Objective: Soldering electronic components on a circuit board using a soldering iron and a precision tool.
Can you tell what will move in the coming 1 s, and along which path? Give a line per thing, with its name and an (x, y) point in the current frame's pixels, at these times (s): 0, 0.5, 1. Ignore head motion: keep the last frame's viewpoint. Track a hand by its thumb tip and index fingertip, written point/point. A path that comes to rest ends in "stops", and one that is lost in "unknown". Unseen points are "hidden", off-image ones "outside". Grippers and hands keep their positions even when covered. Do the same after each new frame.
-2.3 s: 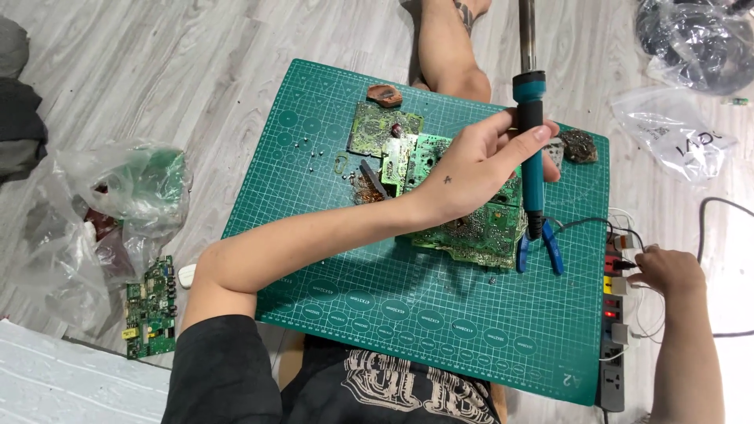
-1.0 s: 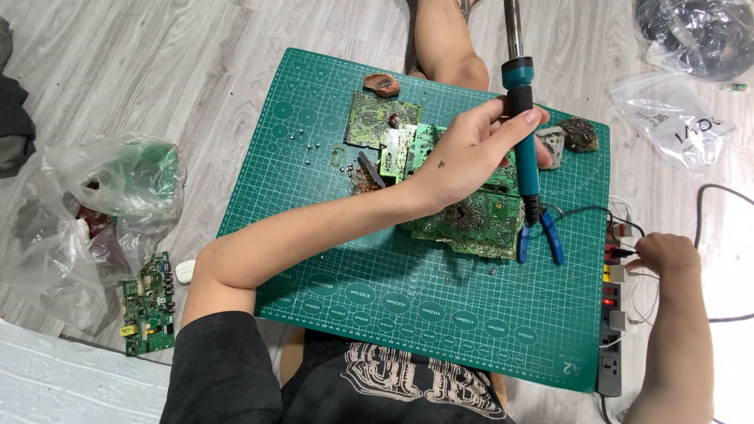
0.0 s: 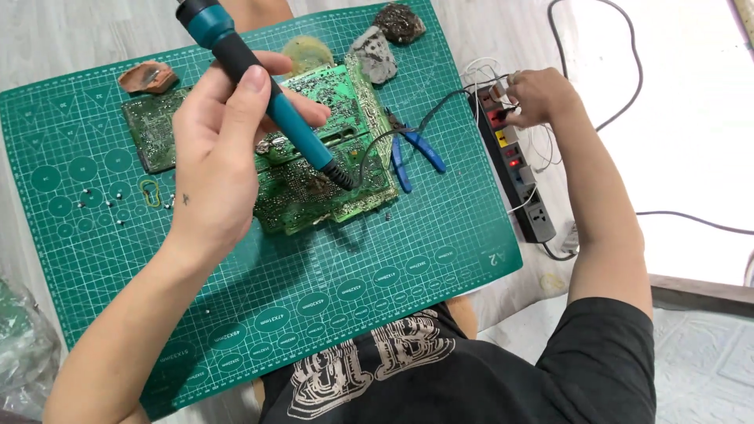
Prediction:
right hand: (513, 114)/(520, 97) (522, 131)/(529, 110) (506, 133)/(539, 117)

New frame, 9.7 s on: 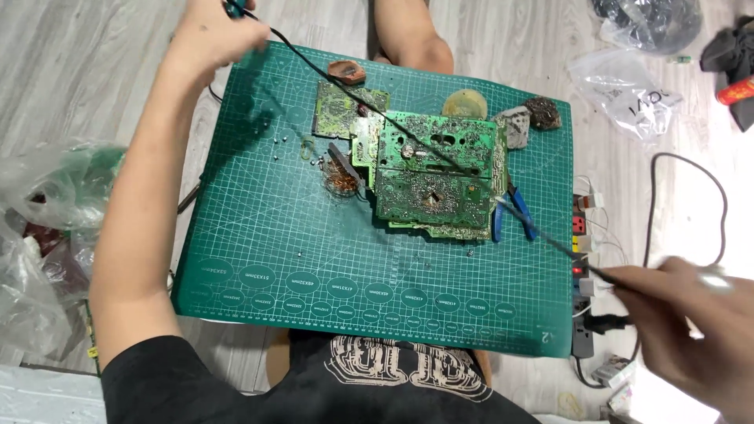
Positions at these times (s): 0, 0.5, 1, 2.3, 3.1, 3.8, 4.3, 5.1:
teal soldering iron with black cord: (236, 8) (301, 18) (300, 45) (302, 39) (326, 23) (297, 18) (315, 5) (378, 119)
left hand: (254, 26)/(249, 16) (286, 7)/(294, 30) (295, 19)/(300, 52) (305, 23)/(333, 8) (326, 40)/(301, 46) outside/(306, 20) (329, 71)/(306, 16) (360, 93)/(385, 68)

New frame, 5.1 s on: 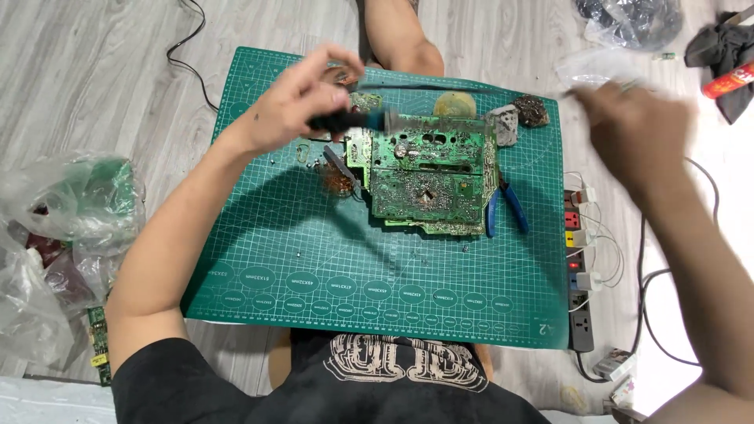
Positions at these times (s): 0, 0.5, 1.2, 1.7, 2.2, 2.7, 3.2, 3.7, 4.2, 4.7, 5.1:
teal soldering iron with black cord: (359, 120) (405, 66) (387, 68) (401, 95) (416, 122) (440, 143) (464, 165) (487, 77) (533, 91) (603, 127) (753, 214)
left hand: (340, 96)/(362, 71) (375, 130)/(375, 87) (360, 48)/(371, 86) (411, 146)/(403, 133) (382, 96)/(395, 118) (436, 123)/(434, 111) (448, 134)/(438, 139) (451, 68)/(478, 65) (507, 113)/(519, 88) (606, 163)/(605, 123) (508, 206)/(537, 144)
right hand: (596, 92)/(580, 94) (503, 258)/(470, 240) (519, 108)/(515, 120) (452, 142)/(417, 130) (500, 55)/(497, 58) (464, 157)/(458, 148) (498, 80)/(501, 68) (478, 147)/(475, 103) (493, 159)/(541, 103) (571, 173)/(614, 126) (718, 212)/outside

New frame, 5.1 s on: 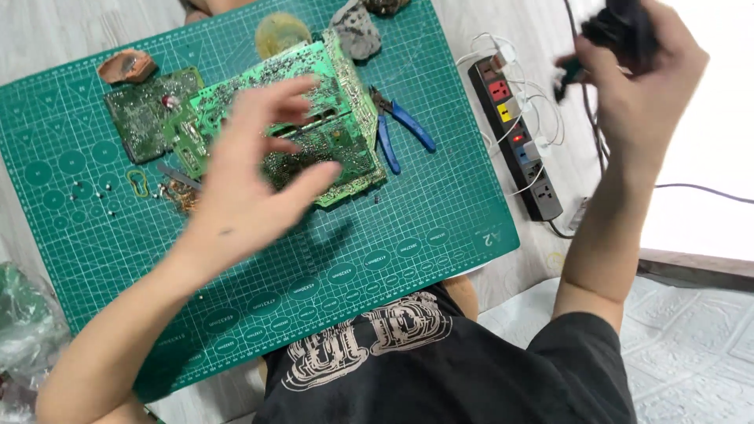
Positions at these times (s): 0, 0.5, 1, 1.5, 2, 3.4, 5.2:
teal soldering iron with black cord: (619, 29) (567, 91) (82, 184) outside outside (2, 275) (2, 275)
teal soldering iron with black cord: (25, 329) (25, 329) (25, 329) (25, 329) (25, 329) (17, 316) hidden
left hand: (330, 172)/(319, 81) (47, 262)/(9, 235) (118, 290)/(57, 213) outside (4, 294)/(20, 294) (92, 283)/(80, 261) outside
right hand: (584, 45)/outside (579, 80)/(567, 54) (188, 229)/(149, 181) outside (292, 123)/(244, 47) (431, 24)/(430, 6) (494, 21)/(490, 10)

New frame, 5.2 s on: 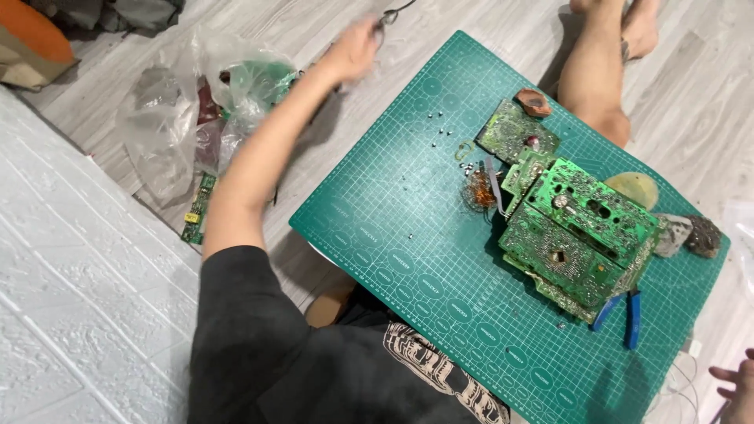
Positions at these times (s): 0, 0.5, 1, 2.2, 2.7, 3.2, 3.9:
teal soldering iron with black cord: hidden hidden hidden hidden hidden outside (687, 298)
right hand: (750, 363)/(748, 350) outside (593, 311)/(645, 274) unknown

